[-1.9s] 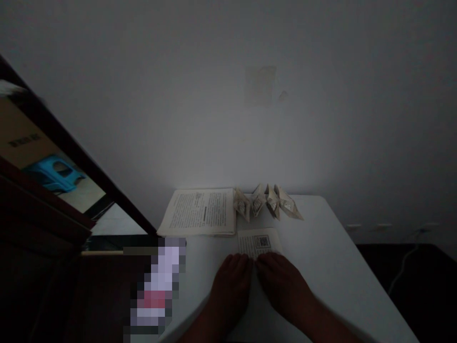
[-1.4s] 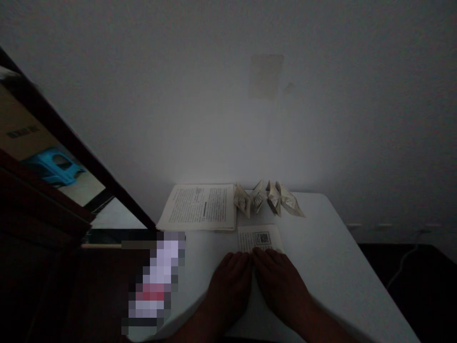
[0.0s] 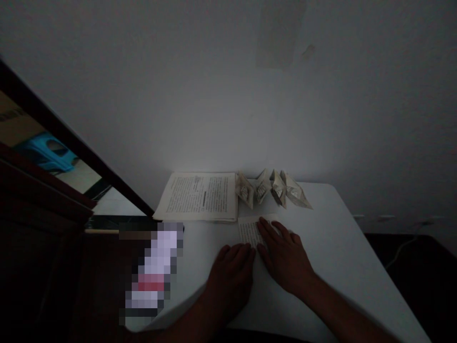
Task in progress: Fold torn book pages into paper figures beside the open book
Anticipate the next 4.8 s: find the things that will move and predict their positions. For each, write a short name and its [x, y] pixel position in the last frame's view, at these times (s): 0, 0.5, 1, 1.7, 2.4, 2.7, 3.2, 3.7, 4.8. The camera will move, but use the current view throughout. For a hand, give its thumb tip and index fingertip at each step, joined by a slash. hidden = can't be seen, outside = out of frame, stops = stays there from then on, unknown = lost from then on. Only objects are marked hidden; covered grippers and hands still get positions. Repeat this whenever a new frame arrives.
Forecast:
folded printed book page: [258, 236] [258, 236] [259, 238] [256, 240] [259, 244] [264, 242] [264, 235] [266, 249] [263, 240]
left hand: [247, 270]/[258, 252] [247, 270]/[257, 254] [248, 269]/[256, 251] [247, 271]/[254, 255] [242, 237]/[246, 231] [247, 231]/[255, 230] [252, 235]/[248, 226] [248, 238]/[246, 231] [239, 247]/[249, 234]
right hand: [263, 246]/[258, 225] [265, 238]/[265, 216] [261, 240]/[271, 214] [256, 237]/[249, 222] [264, 231]/[263, 225] [268, 230]/[263, 220] [274, 254]/[266, 257] [279, 275]/[269, 280] [270, 268]/[265, 268]

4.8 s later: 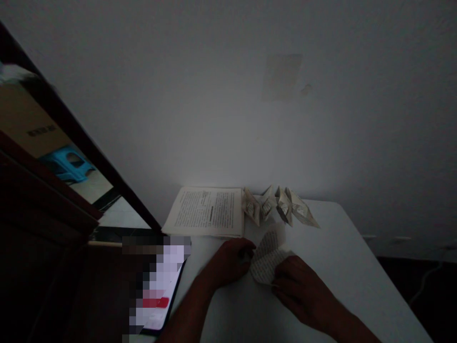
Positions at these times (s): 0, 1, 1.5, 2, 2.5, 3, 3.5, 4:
folded printed book page: [271, 259] [272, 261] [272, 258] [273, 256] [274, 256] [278, 254] stops
left hand: [247, 266]/[257, 252] [247, 267]/[256, 254] [246, 268]/[255, 256] [246, 268]/[258, 255] [247, 268]/[257, 255] [265, 276]/[274, 271] [276, 296]/[281, 266] [280, 300]/[280, 267]
right hand: [279, 290]/[274, 289] [279, 289]/[276, 290] [281, 283]/[280, 289] [280, 270]/[284, 281] [280, 261]/[282, 273] [283, 257]/[291, 273] [285, 254]/[290, 270] [286, 254]/[288, 268]

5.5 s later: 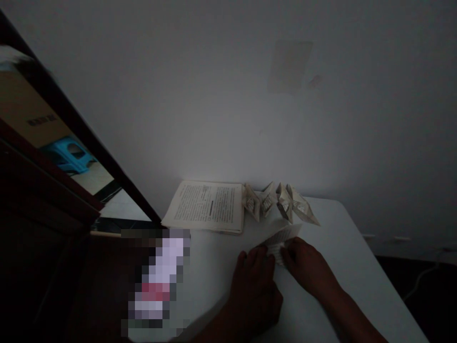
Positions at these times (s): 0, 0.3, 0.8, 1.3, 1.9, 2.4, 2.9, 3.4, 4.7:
left hand: [277, 288]/[276, 260] [266, 284]/[268, 258] [263, 280]/[264, 256] [263, 280]/[264, 256] [265, 280]/[264, 257] [263, 280]/[263, 256] [266, 277]/[263, 254] [266, 277]/[263, 253] [262, 276]/[264, 257]
right hand: [284, 248]/[286, 260] [284, 249]/[287, 260] [284, 249]/[288, 261] [284, 249]/[288, 262] [284, 249]/[287, 261] [284, 249]/[287, 262] [281, 247]/[289, 261] [282, 246]/[287, 260] [269, 268]/[261, 258]

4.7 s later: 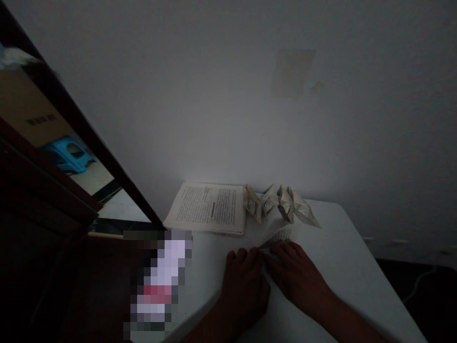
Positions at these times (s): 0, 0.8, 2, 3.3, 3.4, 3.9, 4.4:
folded printed book page: [277, 247] [279, 247] [286, 253] [280, 280] [281, 280] [278, 279] [274, 278]
left hand: [264, 278]/[266, 259] [262, 276]/[266, 256] [260, 274]/[266, 256] [259, 269]/[266, 263] stops
right hand: [270, 270]/[263, 260] [277, 277]/[271, 267] [314, 300]/[305, 296] [286, 260]/[283, 257] [289, 260]/[285, 254] [289, 265]/[280, 257] [283, 278]/[274, 257]

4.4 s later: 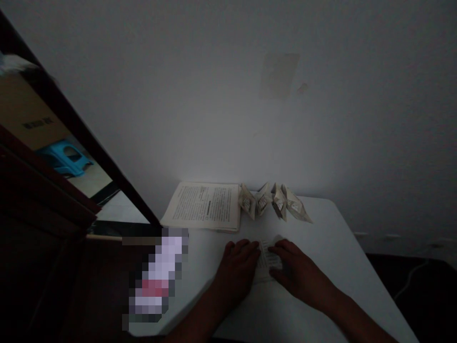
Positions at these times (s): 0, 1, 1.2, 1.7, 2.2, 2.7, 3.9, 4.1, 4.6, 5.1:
folded printed book page: [266, 272] [268, 270] [268, 270] [268, 269] hidden hidden [266, 265] [268, 263] [268, 261] [268, 268]
left hand: [253, 264]/[262, 254] [263, 268]/[268, 251] [263, 267]/[268, 248] [262, 270]/[270, 260] [262, 268]/[269, 252] [263, 270]/[270, 256] [260, 272]/[264, 255] [261, 273]/[266, 254] [255, 279]/[265, 251] [256, 255]/[253, 242]
right hand: [275, 271]/[267, 251] [272, 268]/[266, 247] [272, 267]/[267, 248] [271, 265]/[267, 247] [271, 269]/[263, 249] [271, 268]/[262, 245] [277, 267]/[269, 255] [279, 270]/[268, 260] [280, 274]/[275, 274] [280, 252]/[287, 250]

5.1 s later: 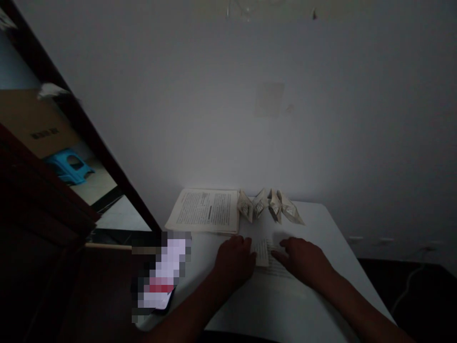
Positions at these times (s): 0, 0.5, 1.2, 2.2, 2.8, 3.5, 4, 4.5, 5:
folded printed book page: [265, 267] [268, 265] [267, 269] [267, 273] [265, 267] [267, 263] [266, 260] [269, 254] [269, 249]
left hand: [254, 255]/[251, 244] [268, 254]/[265, 238] [268, 259]/[263, 243] [266, 248]/[265, 251] [264, 245]/[264, 247] [261, 246]/[260, 248] [258, 242]/[257, 246] [256, 242]/[255, 244] [252, 238]/[251, 243]
right hand: [275, 252]/[282, 251] [270, 246]/[266, 235] [270, 247]/[264, 239] [268, 245]/[266, 247] [268, 248]/[264, 248] [269, 247]/[267, 249] [273, 245]/[269, 247] [278, 242]/[273, 242] [281, 241]/[279, 244]

